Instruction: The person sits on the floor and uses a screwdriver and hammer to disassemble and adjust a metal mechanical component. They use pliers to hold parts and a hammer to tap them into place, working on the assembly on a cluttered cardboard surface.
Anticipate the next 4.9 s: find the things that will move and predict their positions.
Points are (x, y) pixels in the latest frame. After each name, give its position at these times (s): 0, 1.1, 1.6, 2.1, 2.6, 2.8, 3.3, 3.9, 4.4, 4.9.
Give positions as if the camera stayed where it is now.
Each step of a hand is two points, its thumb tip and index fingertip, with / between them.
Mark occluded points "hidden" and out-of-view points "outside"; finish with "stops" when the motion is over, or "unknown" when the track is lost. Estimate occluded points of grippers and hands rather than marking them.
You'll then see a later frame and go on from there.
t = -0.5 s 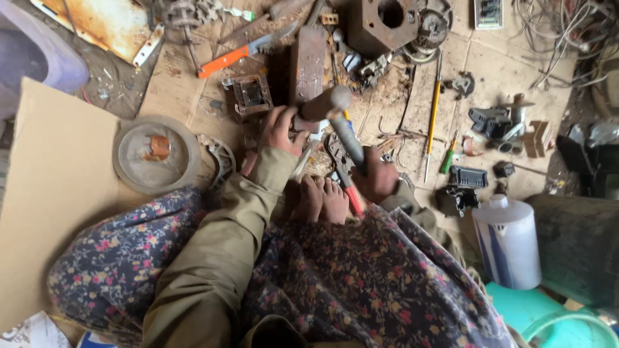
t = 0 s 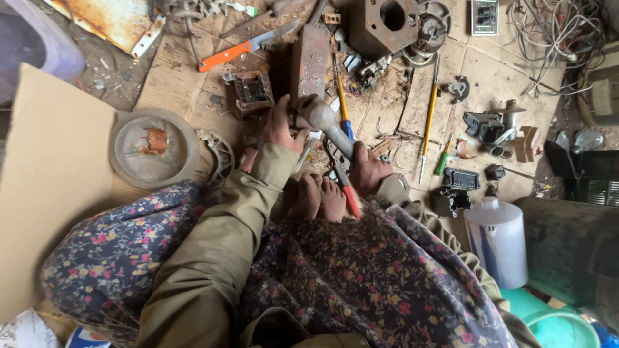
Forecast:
metal-handled hammer: (335, 132) (348, 118) (377, 131) (358, 124) (337, 117) (367, 107) (355, 104) (374, 106) (358, 122) (379, 150)
small metal component: (297, 126) (290, 122) (295, 114) (286, 107) (287, 113) (286, 117) stops
left hand: (310, 127)/(287, 87) (309, 127)/(277, 81) (301, 107)/(299, 96) (297, 105)/(294, 95) (300, 115)/(290, 85) (302, 119)/(293, 88) (303, 120)/(292, 88) (301, 121)/(290, 89) (299, 118)/(292, 91) (290, 116)/(291, 103)
right hand: (352, 152)/(357, 144) (350, 147)/(364, 125) (364, 173)/(368, 160) (359, 174)/(366, 169) (344, 151)/(355, 134) (360, 151)/(371, 144) (349, 146)/(360, 136) (364, 161)/(370, 143) (348, 166)/(352, 147) (370, 183)/(369, 177)

